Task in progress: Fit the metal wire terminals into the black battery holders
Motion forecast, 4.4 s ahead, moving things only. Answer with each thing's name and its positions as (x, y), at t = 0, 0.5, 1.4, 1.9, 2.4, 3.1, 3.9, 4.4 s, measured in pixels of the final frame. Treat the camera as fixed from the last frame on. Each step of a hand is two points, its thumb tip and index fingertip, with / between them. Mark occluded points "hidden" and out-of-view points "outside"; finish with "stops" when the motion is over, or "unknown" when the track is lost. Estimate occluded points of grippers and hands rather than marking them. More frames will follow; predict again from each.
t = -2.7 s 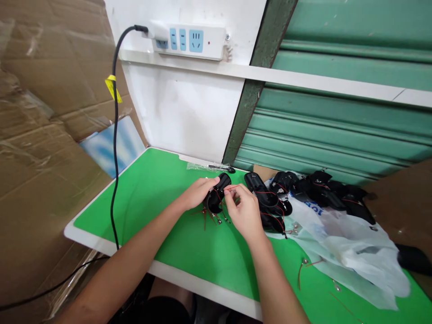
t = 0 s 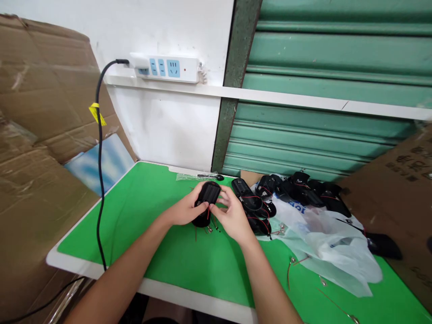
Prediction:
right hand: (210, 205)/(214, 187) (209, 204)/(214, 189) (208, 203)/(213, 190) (212, 203)/(215, 187) (211, 204)/(214, 190) (210, 203)/(215, 190) (214, 196)/(215, 188) (227, 189)/(223, 189)

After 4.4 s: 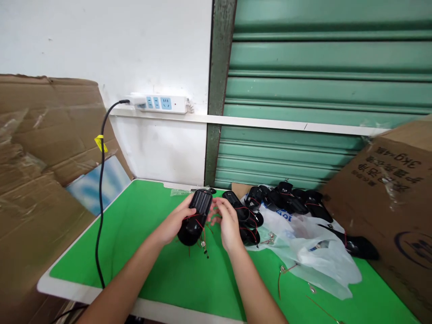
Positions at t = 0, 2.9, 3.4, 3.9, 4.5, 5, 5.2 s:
black battery holder: (234, 204) (234, 204) (234, 204) (214, 197) (191, 188) (208, 198) (209, 202)
right hand: (215, 202)/(212, 202) (200, 220)/(194, 214) (188, 250)/(185, 252) (192, 262)/(190, 261) (204, 209)/(206, 210) (211, 202)/(209, 203) (215, 202)/(213, 203)

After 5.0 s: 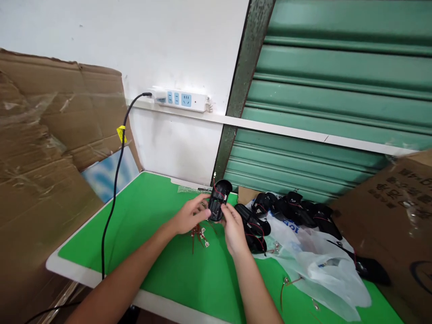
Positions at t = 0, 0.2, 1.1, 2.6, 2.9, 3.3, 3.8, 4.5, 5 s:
black battery holder: (218, 200) (219, 204) (211, 213) (207, 214) stops
left hand: (212, 211)/(213, 200) (194, 188)/(210, 206) (208, 215)/(217, 204) (205, 213)/(219, 202) stops
right hand: (221, 204)/(218, 205) (225, 205)/(221, 205) (219, 206)/(220, 207) (214, 215)/(215, 197) stops

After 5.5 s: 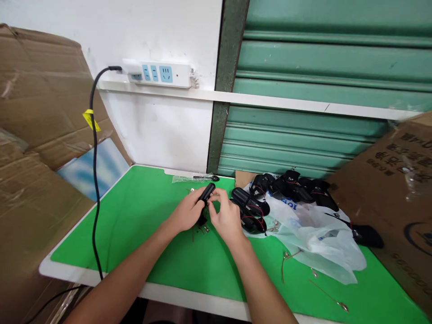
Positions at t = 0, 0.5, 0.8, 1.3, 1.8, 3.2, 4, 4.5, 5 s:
right hand: (211, 202)/(210, 193) (212, 202)/(209, 195) (211, 201)/(207, 196) (210, 202)/(205, 200) (216, 195)/(222, 180) (213, 196)/(218, 181) (208, 204)/(213, 178) (207, 203)/(212, 180) (206, 203)/(212, 182)

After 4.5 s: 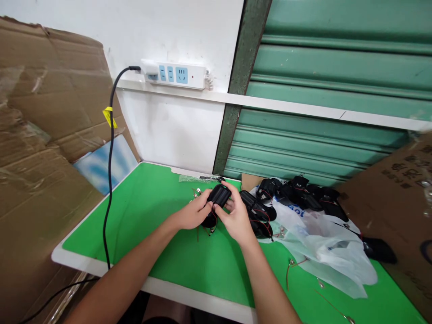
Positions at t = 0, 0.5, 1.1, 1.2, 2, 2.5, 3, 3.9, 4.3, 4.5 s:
black battery holder: (215, 203) (215, 204) (213, 206) (213, 206) (182, 175) (188, 178) (202, 190) (208, 201) stops
red wire with metal terminal: hidden hidden hidden hidden (195, 210) (197, 204) (216, 202) (217, 192) stops
left hand: (215, 202)/(220, 196) (215, 201)/(220, 198) (216, 202)/(221, 198) (217, 204)/(221, 197) (177, 168)/(187, 166) (183, 169)/(194, 171) (199, 178)/(205, 182) (209, 187)/(216, 192) (208, 187)/(213, 194) (208, 187)/(212, 194)
right hand: (214, 205)/(220, 182) (213, 204)/(220, 183) (219, 200)/(221, 182) (219, 199)/(223, 183) (195, 214)/(191, 210) (198, 205)/(195, 205) (222, 194)/(221, 191) (216, 197)/(215, 198) stops

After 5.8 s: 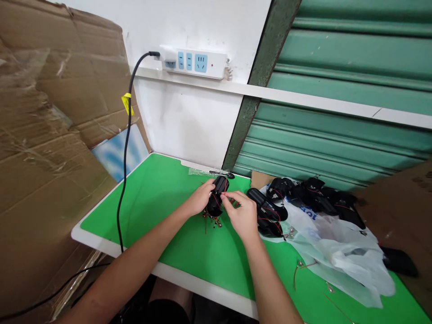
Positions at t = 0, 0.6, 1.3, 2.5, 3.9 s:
red wire with metal terminal: (223, 191) (223, 192) (221, 192) (223, 204) (223, 202)
left hand: (213, 185)/(220, 188) (216, 188)/(222, 188) (217, 192)/(220, 187) (226, 198)/(226, 190) (223, 199)/(226, 189)
right hand: (223, 195)/(219, 196) (224, 195)/(221, 196) (224, 196)/(217, 195) (223, 200)/(228, 184) (223, 199)/(228, 188)

